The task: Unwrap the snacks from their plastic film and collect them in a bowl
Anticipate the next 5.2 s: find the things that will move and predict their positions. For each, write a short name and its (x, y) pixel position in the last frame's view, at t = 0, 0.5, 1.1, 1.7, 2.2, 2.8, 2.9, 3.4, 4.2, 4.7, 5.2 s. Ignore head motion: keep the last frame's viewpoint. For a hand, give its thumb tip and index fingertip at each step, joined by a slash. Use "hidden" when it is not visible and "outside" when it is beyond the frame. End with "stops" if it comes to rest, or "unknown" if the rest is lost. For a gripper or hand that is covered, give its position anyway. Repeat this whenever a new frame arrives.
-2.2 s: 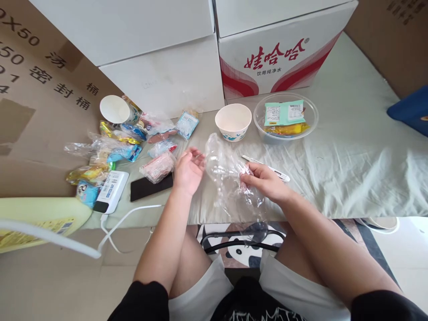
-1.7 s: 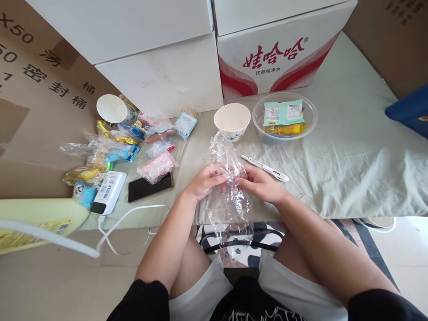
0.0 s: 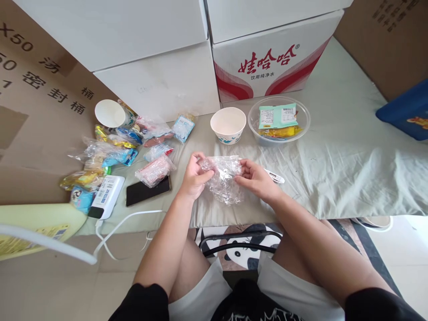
clear plastic film: (224, 177) (227, 172) (226, 182) (227, 174) (228, 177) (226, 185) (226, 185) (224, 175) (229, 174) (217, 116) (176, 114)
left hand: (217, 172)/(205, 161) (223, 172)/(220, 167) (199, 157)/(212, 176) (216, 175)/(215, 165) (221, 171)/(219, 168) (225, 171)/(225, 171) (224, 170)/(223, 170) (207, 158)/(200, 158) (219, 167)/(215, 165) (197, 168)/(198, 174) (198, 182)/(194, 190)
right hand: (232, 178)/(236, 167) (232, 176)/(236, 176) (245, 162)/(240, 177) (238, 175)/(240, 164) (237, 174)/(238, 168) (234, 184)/(231, 181) (234, 182)/(232, 178) (234, 174)/(237, 169) (233, 177)/(239, 174) (229, 123)/(227, 120) (184, 129)/(185, 127)

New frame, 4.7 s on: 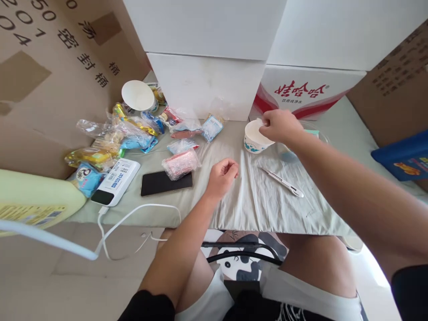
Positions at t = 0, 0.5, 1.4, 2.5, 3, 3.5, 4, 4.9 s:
clear plastic film: (257, 123) (217, 112) hidden hidden hidden hidden hidden hidden
pink snack packet: (181, 164) (181, 164) (270, 167) (263, 176) (254, 170) (255, 169) (256, 170) (257, 177)
clear plastic film: (181, 163) (181, 163) (270, 166) (262, 175) (253, 170) (254, 168) (254, 169) (254, 175)
white utility knife: (282, 182) (282, 182) (282, 182) (292, 169) (280, 171) (274, 175) (274, 177) (314, 174)
left hand: (239, 165)/(237, 172) (232, 180)/(229, 187) (258, 182)/(255, 174) (266, 186)/(263, 167) (251, 168)/(240, 156) (253, 176)/(251, 156) (253, 175)/(250, 155) (248, 164)/(247, 166)
right hand: (266, 132)/(267, 129) (221, 127)/(221, 125) (259, 175)/(269, 162) (283, 172)/(279, 170) (270, 176)/(266, 174) (266, 179)/(257, 175) (267, 182)/(260, 179) (270, 182)/(262, 171)

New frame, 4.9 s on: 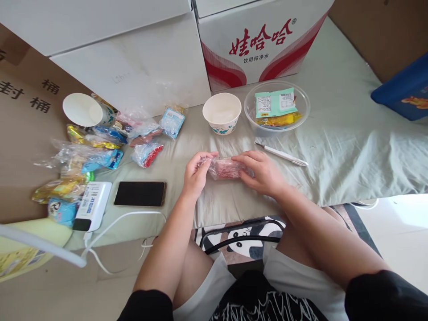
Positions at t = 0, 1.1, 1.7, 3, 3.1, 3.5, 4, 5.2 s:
pink snack packet: (226, 169) (231, 167) (230, 170) (322, 110) (319, 112) (311, 115) (302, 106) (274, 108)
clear plastic film: (222, 168) (218, 169) (223, 188) (236, 166) (237, 168) (239, 173) stops
left hand: (211, 158)/(213, 159) (214, 188)/(216, 191) (220, 172)/(219, 172) (213, 160)/(209, 166) stops
right hand: (242, 170)/(231, 160) (255, 165)/(247, 166) (241, 173)/(239, 172) (273, 128)/(264, 122) unknown

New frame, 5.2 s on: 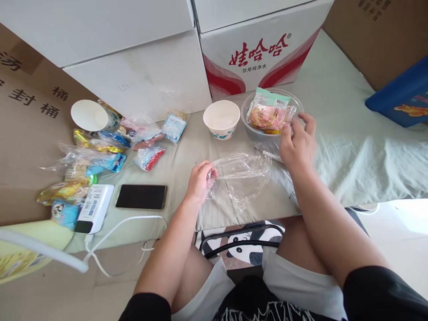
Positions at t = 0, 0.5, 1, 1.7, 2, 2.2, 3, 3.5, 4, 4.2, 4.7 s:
clear plastic film: (241, 177) (235, 184) (233, 179) (224, 173) (228, 169) (227, 175) (231, 166) (226, 168) stops
left hand: (216, 166)/(211, 172) (217, 165)/(212, 171) (217, 173)/(213, 164) (193, 161)/(191, 166) (191, 159)/(190, 168) (190, 159)/(190, 169) (199, 159)/(196, 161) (195, 159)/(190, 154) (186, 156)/(186, 154) (192, 158)/(187, 153) (191, 159)/(186, 154)
right hand: (285, 127)/(285, 120) (247, 162)/(242, 150) (255, 154)/(255, 156) (249, 163)/(254, 144) (262, 155)/(260, 144) (254, 169)/(246, 161) (256, 157)/(256, 147) (256, 152)/(258, 147) (254, 163)/(255, 148) (258, 154)/(259, 147) (259, 158)/(262, 146)

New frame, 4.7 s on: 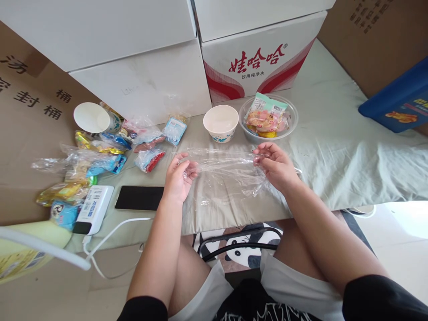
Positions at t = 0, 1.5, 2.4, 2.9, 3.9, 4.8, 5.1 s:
clear plastic film: (224, 170) (218, 172) (220, 171) (225, 169) (219, 181) (234, 178) (232, 180)
left hand: (191, 161)/(186, 156) (184, 159)/(173, 154) (177, 160)/(173, 159) (188, 162)/(185, 164) (169, 155)/(199, 156) (234, 180)/(230, 162) (229, 178)/(230, 166)
right hand: (257, 160)/(259, 149) (251, 164)/(252, 151) (256, 161)/(251, 154) (266, 155)/(264, 156) (230, 175)/(236, 177) (232, 177)/(233, 174) (229, 182)/(224, 175)

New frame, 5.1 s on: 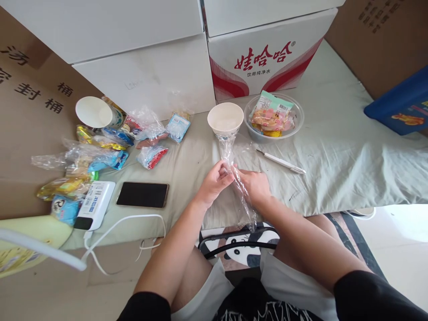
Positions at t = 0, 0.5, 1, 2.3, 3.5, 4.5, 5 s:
clear plastic film: (235, 178) (228, 183) (228, 181) (215, 185) (219, 189) (223, 190) (225, 189)
left hand: (234, 176)/(234, 164) (236, 185)/(234, 159) (214, 162)/(215, 164) (212, 165)/(208, 164) (219, 167)/(215, 167) (219, 168)/(220, 169) (221, 170)/(222, 170)
right hand: (232, 180)/(227, 173) (224, 184)/(227, 167) (240, 165)/(238, 163) (232, 174)/(232, 162) (232, 178)/(231, 171) (235, 174)/(233, 171) (234, 173)/(234, 169)

